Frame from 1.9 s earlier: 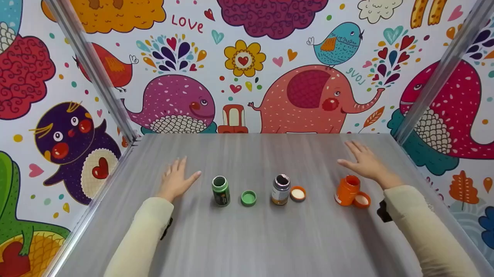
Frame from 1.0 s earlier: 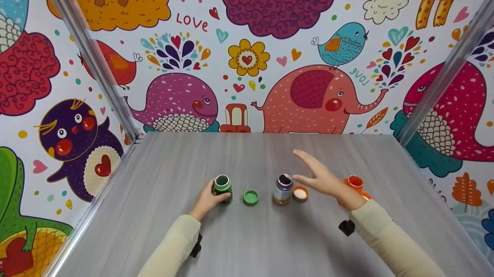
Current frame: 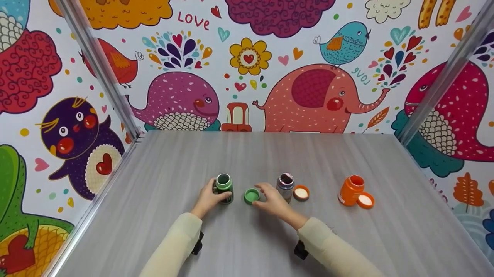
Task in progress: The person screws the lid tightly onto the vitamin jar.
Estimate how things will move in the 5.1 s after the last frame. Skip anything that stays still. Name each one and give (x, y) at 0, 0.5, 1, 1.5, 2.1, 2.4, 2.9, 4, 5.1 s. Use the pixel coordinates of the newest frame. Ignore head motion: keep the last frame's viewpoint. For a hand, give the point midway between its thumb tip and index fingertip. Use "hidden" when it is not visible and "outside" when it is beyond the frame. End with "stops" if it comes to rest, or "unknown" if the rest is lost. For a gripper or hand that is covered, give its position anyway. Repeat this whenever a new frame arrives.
green vitamin jar with dark label: (225, 189) (225, 189) (224, 189) (224, 189) (228, 189) (228, 189) (230, 190) (240, 191) (241, 194)
green lid: (252, 196) (252, 196) (251, 196) (251, 196) (251, 195) (252, 195) (250, 179) (253, 179) (242, 183)
left hand: (226, 189) (225, 192) (225, 195) (225, 196) (231, 196) (231, 196) (232, 197) (241, 198) (243, 198)
right hand: (254, 198) (252, 198) (252, 200) (251, 200) (251, 201) (251, 200) (249, 185) (253, 180) (239, 185)

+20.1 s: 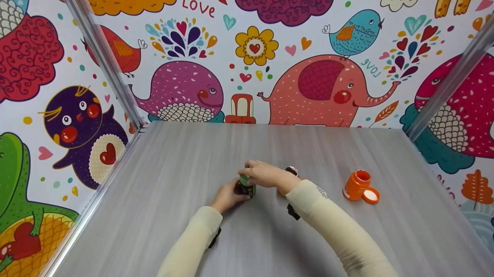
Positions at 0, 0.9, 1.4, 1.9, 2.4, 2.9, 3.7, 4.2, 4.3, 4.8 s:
left hand: (247, 192) (247, 192) (246, 191) (240, 190) (239, 203) (260, 211) (282, 186) (288, 185) stops
right hand: (243, 181) (242, 179) (288, 159) (308, 175) (308, 187) stops

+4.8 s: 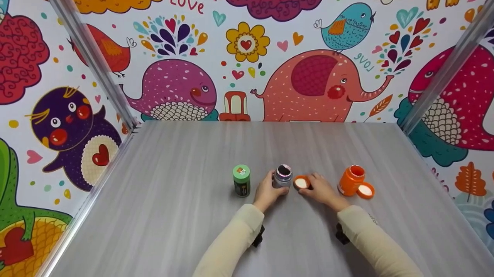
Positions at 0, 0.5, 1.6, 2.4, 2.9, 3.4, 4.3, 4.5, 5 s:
orange-rimmed lid with grey top: (301, 183) (302, 183) (302, 172) (298, 170) (290, 168) (282, 172) stops
right hand: (302, 187) (301, 187) (301, 176) (296, 174) (286, 172) (280, 175) stops

